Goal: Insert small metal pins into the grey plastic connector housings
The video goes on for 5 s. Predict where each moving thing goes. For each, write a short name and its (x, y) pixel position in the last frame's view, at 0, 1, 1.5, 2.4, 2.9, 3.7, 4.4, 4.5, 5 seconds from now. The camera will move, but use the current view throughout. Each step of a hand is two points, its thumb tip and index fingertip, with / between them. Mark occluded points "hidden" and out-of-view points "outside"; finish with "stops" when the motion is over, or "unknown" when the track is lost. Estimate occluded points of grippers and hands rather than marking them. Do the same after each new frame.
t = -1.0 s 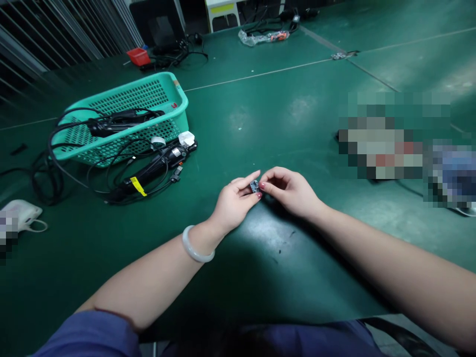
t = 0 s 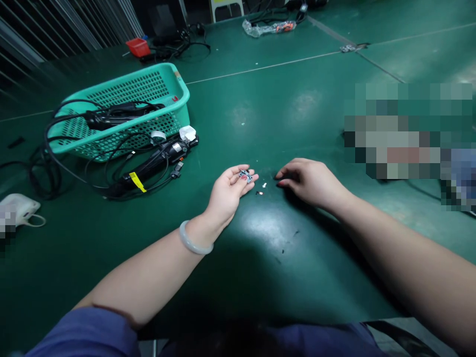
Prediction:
grey plastic connector housing: (246, 176) (254, 183) (251, 175) (256, 183) (257, 183) (249, 176) (260, 185) stops
small metal pin: (260, 193) (260, 193) (260, 193) (260, 193) (259, 195) (259, 196) (270, 192) stops
left hand: (248, 175)/(248, 169) (270, 190)/(255, 179) (256, 178)/(248, 171) (265, 188)/(254, 178) (265, 188)/(255, 178) (256, 178)/(247, 172) (270, 188)/(269, 180) (272, 190)/(270, 181) (274, 190)/(271, 184)
right hand: (279, 182)/(275, 181) (262, 182)/(261, 186) (278, 173)/(276, 176) (276, 178)/(265, 180) (273, 181)/(264, 180) (261, 193)/(261, 195) (275, 179)/(270, 189) (273, 180)/(269, 191) (269, 183)/(268, 191)

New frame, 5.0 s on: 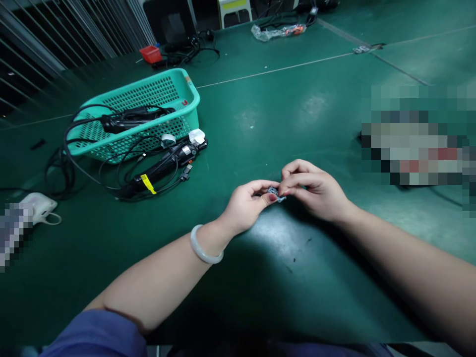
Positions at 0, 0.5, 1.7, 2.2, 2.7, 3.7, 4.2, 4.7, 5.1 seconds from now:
grey plastic connector housing: (273, 191) (275, 193) (261, 180) (267, 187) (263, 183) stops
small metal pin: (281, 197) (281, 197) (281, 197) (281, 197) (281, 197) (275, 185) (272, 187) (276, 198) (275, 199)
left hand: (286, 195)/(282, 188) (288, 196)/(283, 191) (269, 183)/(257, 177) (280, 197)/(263, 185) (269, 183)/(260, 179) (267, 181)/(257, 177) (269, 187)/(258, 178) stops
right hand: (280, 188)/(279, 195) (281, 193)/(281, 199) (277, 185)/(276, 189) (276, 187)/(279, 189) (278, 187)/(269, 183) (282, 189)/(277, 191) (280, 187)/(274, 189) (280, 193)/(272, 193) (278, 197)/(276, 198)

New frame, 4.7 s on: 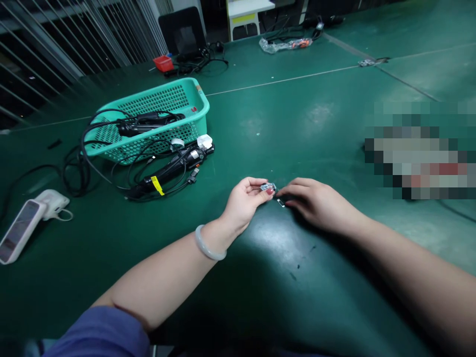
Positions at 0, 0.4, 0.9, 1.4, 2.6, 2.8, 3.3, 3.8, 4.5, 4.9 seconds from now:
grey plastic connector housing: (268, 186) (267, 187) (269, 189) (270, 190) (267, 186) (249, 185) (195, 215) (220, 202) (258, 183) (264, 187)
left hand: (274, 191)/(264, 184) (275, 193)/(263, 183) (276, 195)/(265, 185) (278, 197)/(267, 186) (272, 191)/(267, 181) (251, 186)/(251, 178) (202, 216)/(196, 207) unknown
right hand: (285, 199)/(277, 199) (283, 203)/(281, 203) (281, 200)/(281, 199) (285, 197)/(284, 201) (289, 186)/(283, 190) (284, 190)/(281, 195) (282, 194)/(276, 197) (281, 194)/(275, 198) (281, 198)/(273, 195) (280, 194)/(277, 198)

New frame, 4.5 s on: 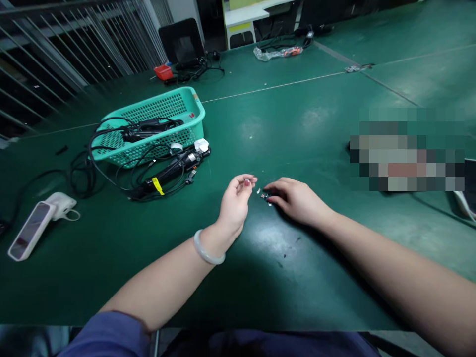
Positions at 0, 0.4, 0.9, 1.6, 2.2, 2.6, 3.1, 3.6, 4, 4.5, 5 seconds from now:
grey plastic connector housing: (248, 181) (255, 186) (257, 186) (259, 190) (258, 190) (258, 189) (262, 191) (263, 193) (257, 189) (246, 182) (257, 187)
left hand: (250, 180)/(253, 178) (257, 181)/(258, 175) (266, 193)/(261, 175) (268, 196)/(264, 180) (266, 196)/(264, 183) (267, 196)/(264, 180) (267, 198)/(268, 182) (267, 199)/(271, 183) (264, 191)/(264, 182) (247, 182)/(249, 178) (259, 185)/(254, 182)
right hand: (271, 196)/(265, 193) (270, 192)/(268, 196) (269, 189)/(267, 190) (270, 190)/(268, 189) (268, 192)/(267, 191) (270, 190)/(268, 190) (269, 189)/(269, 191) (268, 189)/(269, 192) (267, 187)/(265, 188) (268, 199)/(267, 199) (266, 192)/(268, 194)

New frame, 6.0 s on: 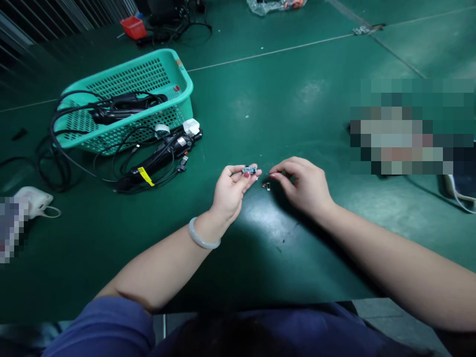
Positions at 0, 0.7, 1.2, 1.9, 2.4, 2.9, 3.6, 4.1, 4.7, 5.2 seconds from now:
grey plastic connector housing: (249, 171) (248, 172) (254, 177) (252, 176) (255, 177) (246, 173) (256, 178) (258, 179) stops
left hand: (250, 173)/(244, 171) (248, 174)/(242, 171) (261, 179)/(251, 176) (259, 177)/(249, 174) (263, 179)/(251, 174) (246, 173)/(242, 170) (257, 177)/(251, 174) (264, 180)/(255, 177) (269, 185)/(256, 181) (267, 184)/(256, 180)
right hand: (271, 175)/(269, 178) (262, 174)/(260, 178) (264, 174)/(261, 177) (272, 178)/(255, 175) (272, 179)/(255, 178) (264, 183)/(264, 181) (267, 178)/(262, 177) (269, 178)/(263, 181) stops

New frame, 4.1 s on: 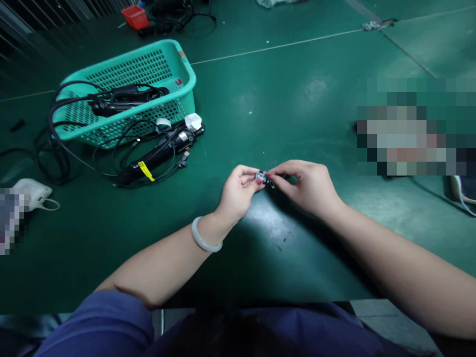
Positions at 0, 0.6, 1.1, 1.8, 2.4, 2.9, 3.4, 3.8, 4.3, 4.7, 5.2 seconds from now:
grey plastic connector housing: (261, 177) (263, 178) (263, 178) (255, 170) (256, 172) (256, 172) (265, 175) (265, 180) (265, 179) (262, 175) (214, 182)
left hand: (267, 177)/(257, 174) (271, 183)/(259, 178) (269, 181)/(258, 177) (254, 172)/(249, 170) (255, 172)/(252, 169) (255, 172)/(252, 169) (269, 181)/(258, 175) (274, 185)/(261, 178) (271, 184)/(259, 177) (266, 180)/(255, 174) (213, 184)/(209, 181)
right hand: (272, 176)/(266, 179) (273, 177)/(267, 178) (274, 173)/(267, 175) (276, 181)/(269, 182) (290, 178)/(276, 185) (282, 178)/(279, 178) (284, 171)/(282, 174) (275, 178)/(271, 181) (277, 177)/(273, 180) (282, 161)/(280, 165) (279, 163)/(277, 166)

